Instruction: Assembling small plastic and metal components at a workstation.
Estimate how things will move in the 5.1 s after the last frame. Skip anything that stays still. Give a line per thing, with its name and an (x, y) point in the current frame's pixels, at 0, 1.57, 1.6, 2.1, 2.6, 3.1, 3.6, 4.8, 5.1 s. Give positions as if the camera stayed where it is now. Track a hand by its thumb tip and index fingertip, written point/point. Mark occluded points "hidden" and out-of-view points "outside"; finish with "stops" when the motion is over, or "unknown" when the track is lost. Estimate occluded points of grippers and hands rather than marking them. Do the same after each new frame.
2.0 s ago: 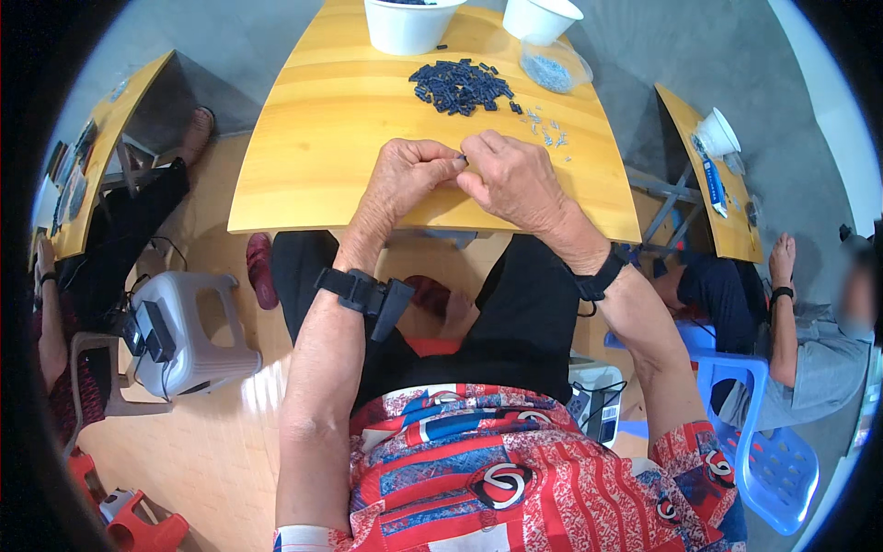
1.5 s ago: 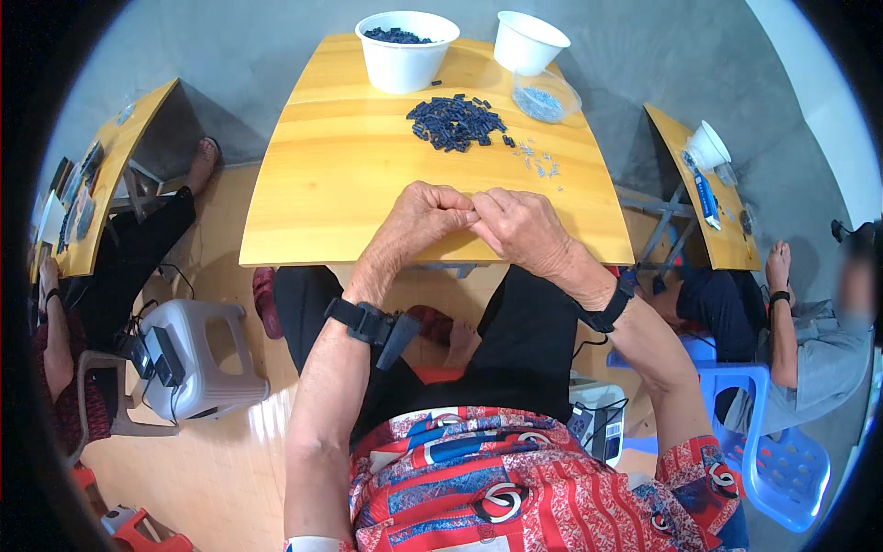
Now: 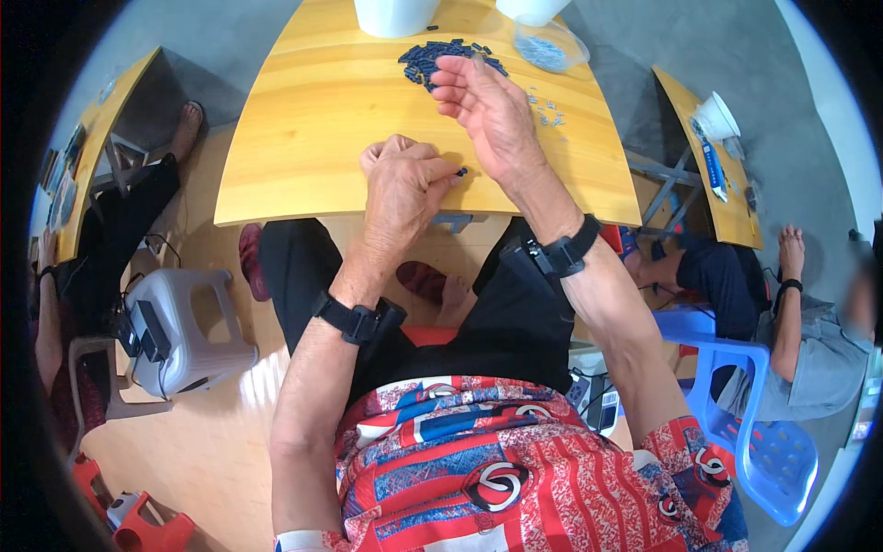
small dark plastic clip assembly: (462, 171) hidden hidden hidden hidden hidden (471, 161) (487, 185) (584, 182)
left hand: (453, 184)/(451, 172) (456, 171)/(459, 164) (455, 171)/(459, 163) (454, 176)/(460, 168) (450, 173)/(458, 168) (452, 166)/(456, 162) (465, 174)/(459, 165) (475, 184)/(476, 184) (526, 202)/(526, 198)
right hand: (470, 65)/(443, 69) (435, 66)/(411, 93) (434, 67)/(411, 94) (420, 76)/(406, 104) (407, 87)/(401, 109) (409, 84)/(399, 110) (446, 53)/(416, 84) (481, 195)/(484, 171) (580, 188)/(583, 172)

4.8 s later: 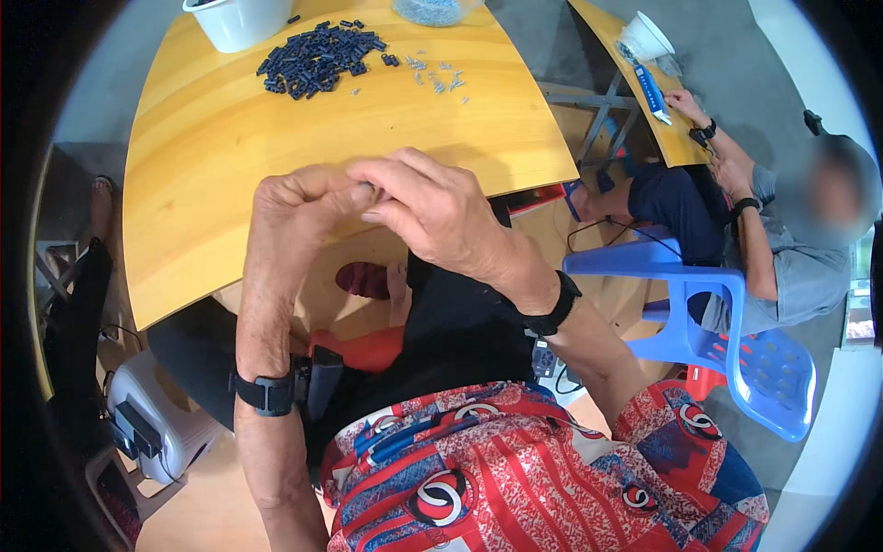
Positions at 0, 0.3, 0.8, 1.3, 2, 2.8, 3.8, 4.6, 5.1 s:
small dark plastic clip assembly: (375, 192) (494, 153) hidden hidden hidden hidden hidden hidden hidden
small dark plastic piece: hidden hidden hidden hidden hidden hidden (352, 127) (328, 163) (312, 174)
left hand: (363, 194)/(366, 192) (424, 202)/(427, 194) unknown
right hand: (371, 207)/(365, 180) (490, 161)/(491, 141) (572, 146)/(571, 132) (538, 76)/(528, 62) (372, 88)/(363, 78) (365, 100)/(367, 97) (373, 150)/(369, 136) (422, 85)/(431, 80) (411, 104)/(410, 104)

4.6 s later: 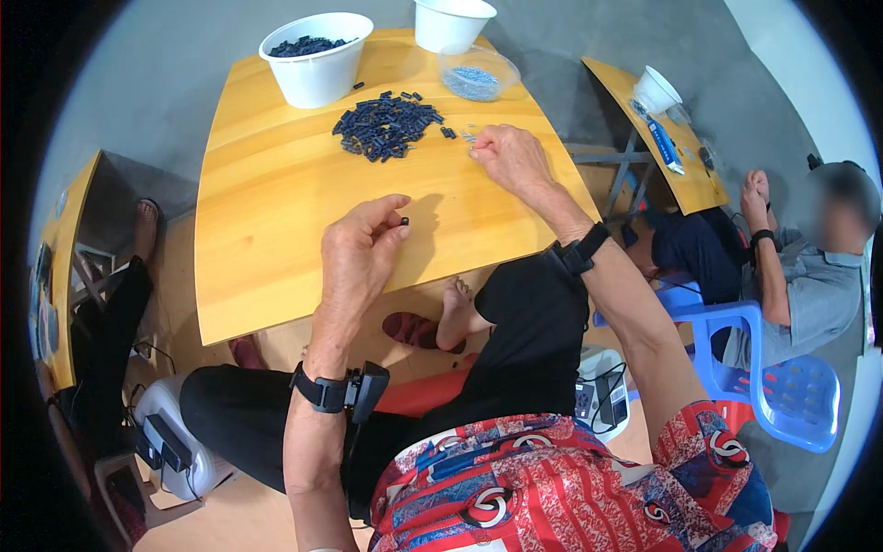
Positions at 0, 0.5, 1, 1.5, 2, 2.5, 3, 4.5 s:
small dark plastic piece: (404, 221) (395, 229) (404, 233) (398, 231) (404, 235) (408, 240) (411, 239) (399, 240)
tiny silver metal spring: hidden hidden (421, 215) (419, 224) (410, 221) (411, 232) (411, 234) (404, 238)
left hand: (399, 234)/(400, 208) (396, 240)/(398, 228) (404, 249)/(402, 228) (396, 244)/(395, 231) (400, 248)/(402, 237) (406, 250)/(408, 243) (408, 253)/(410, 246) (395, 252)/(398, 243)
right hand: (475, 156)/(482, 151) (470, 174)/(469, 174) (430, 213)/(414, 203) (423, 223)/(404, 216) (416, 220)/(410, 213) (411, 233)/(414, 230) (412, 235)/(416, 233) (409, 238)/(396, 230)

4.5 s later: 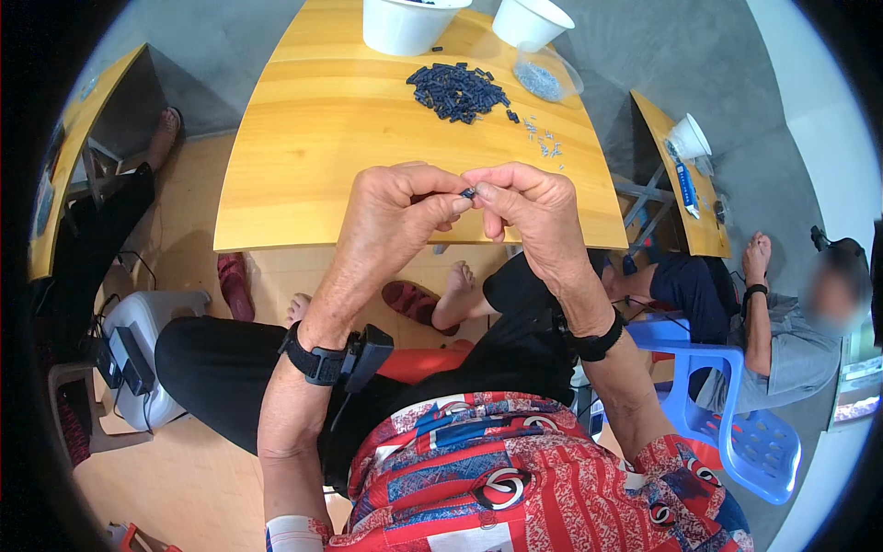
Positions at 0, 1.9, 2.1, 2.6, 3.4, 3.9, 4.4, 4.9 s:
small dark plastic piece: (468, 193) (438, 191) (435, 192) (438, 192) (435, 189) (440, 190) stops
left hand: (463, 202)/(466, 196) (433, 198)/(433, 197) stops
right hand: (478, 193)/(465, 184) (491, 128)/(491, 125) (478, 125)/(483, 122) (534, 153)/(534, 155) (486, 127)/(483, 123) (468, 119)/(466, 116) (462, 120)/(460, 113) (458, 129)/(460, 126)

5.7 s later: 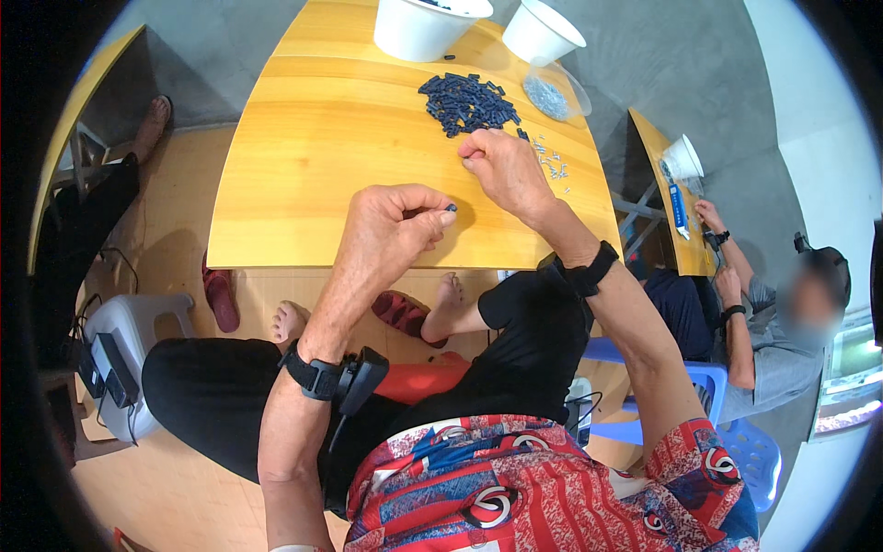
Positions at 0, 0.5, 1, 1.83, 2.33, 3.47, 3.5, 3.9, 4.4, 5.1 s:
small dark plastic piece: (451, 208) (450, 195) (454, 201) (463, 198) (463, 197) (475, 213) (474, 215) (473, 211) (465, 204) hidden
small dark plastic piece: (465, 164) (466, 183) (459, 192) (470, 188) (470, 187) (477, 205) (477, 204) (475, 202) (469, 200) hidden
left hand: (446, 218)/(447, 217) (442, 206)/(444, 202) (449, 209)/(453, 209) (458, 207)/(461, 206) (458, 207)/(462, 204) (461, 218)/(472, 210) (459, 216)/(471, 208) (461, 214)/(468, 209) (462, 212)/(459, 208) (463, 209)/(464, 198)
right hand: (464, 161)/(472, 155) (473, 180)/(462, 172) (462, 191)/(455, 184) (469, 190)/(464, 179) (476, 186)/(468, 177) (485, 206)/(478, 196) (485, 205)/(479, 195) unknown

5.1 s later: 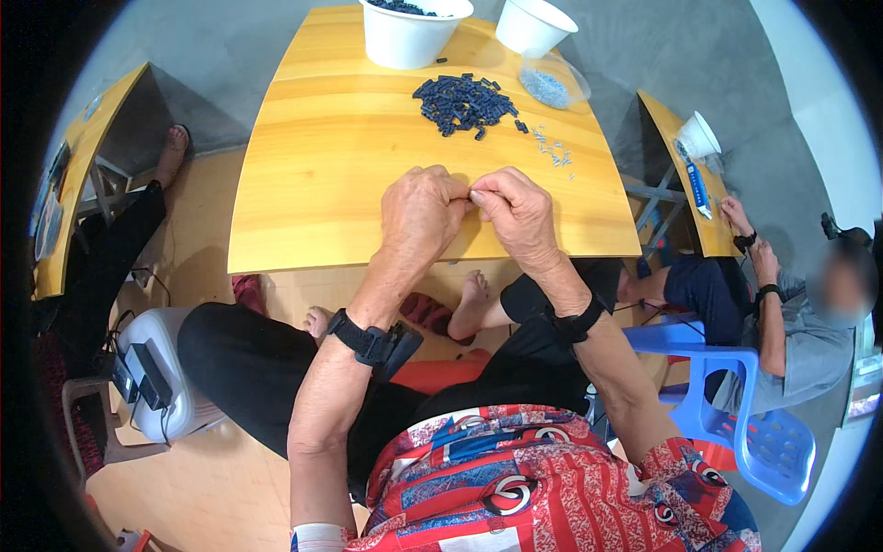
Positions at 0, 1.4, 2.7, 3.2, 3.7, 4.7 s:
left hand: (464, 203)/(464, 193) (472, 214)/(468, 205) (464, 223)/(462, 220) (458, 225)/(461, 219) (457, 222)/(454, 227) (454, 218)/(460, 207)
right hand: (477, 198)/(477, 195) (459, 104)/(437, 117) (434, 145)/(429, 149) (435, 154)/(432, 154) (436, 159)/(434, 158) (430, 144)/(430, 151)

